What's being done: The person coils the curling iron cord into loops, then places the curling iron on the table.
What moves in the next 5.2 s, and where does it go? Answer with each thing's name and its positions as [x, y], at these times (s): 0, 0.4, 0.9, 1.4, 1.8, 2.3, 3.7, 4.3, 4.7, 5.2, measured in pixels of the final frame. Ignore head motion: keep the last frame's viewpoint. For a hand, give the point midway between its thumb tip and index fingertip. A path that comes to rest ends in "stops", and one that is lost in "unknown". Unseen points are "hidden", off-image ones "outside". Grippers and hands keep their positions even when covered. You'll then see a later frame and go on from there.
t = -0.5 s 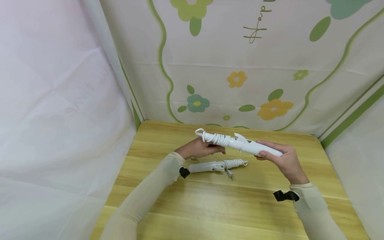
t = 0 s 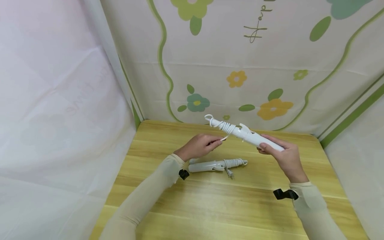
white curling iron with cord: [246, 135] [247, 133] [245, 144] [239, 160] [242, 146] [249, 136] [239, 162] [245, 145] [243, 143] [235, 147]
left hand: [223, 144] [220, 144] [223, 140] [226, 145] [229, 151] [227, 159] [228, 149] [232, 149] [230, 150] [223, 150]
right hand: [263, 142] [263, 139] [258, 147] [259, 161] [262, 150] [268, 143] [259, 164] [262, 150] [259, 149] [250, 152]

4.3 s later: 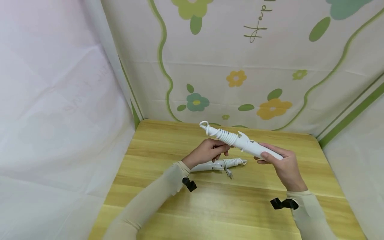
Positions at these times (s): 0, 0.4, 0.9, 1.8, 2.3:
white curling iron with cord: [244, 144] [242, 143] [234, 146] [230, 147] [226, 143]
left hand: [232, 148] [230, 150] [223, 149] [216, 146] [214, 141]
right hand: [262, 150] [258, 149] [249, 151] [243, 149] [240, 145]

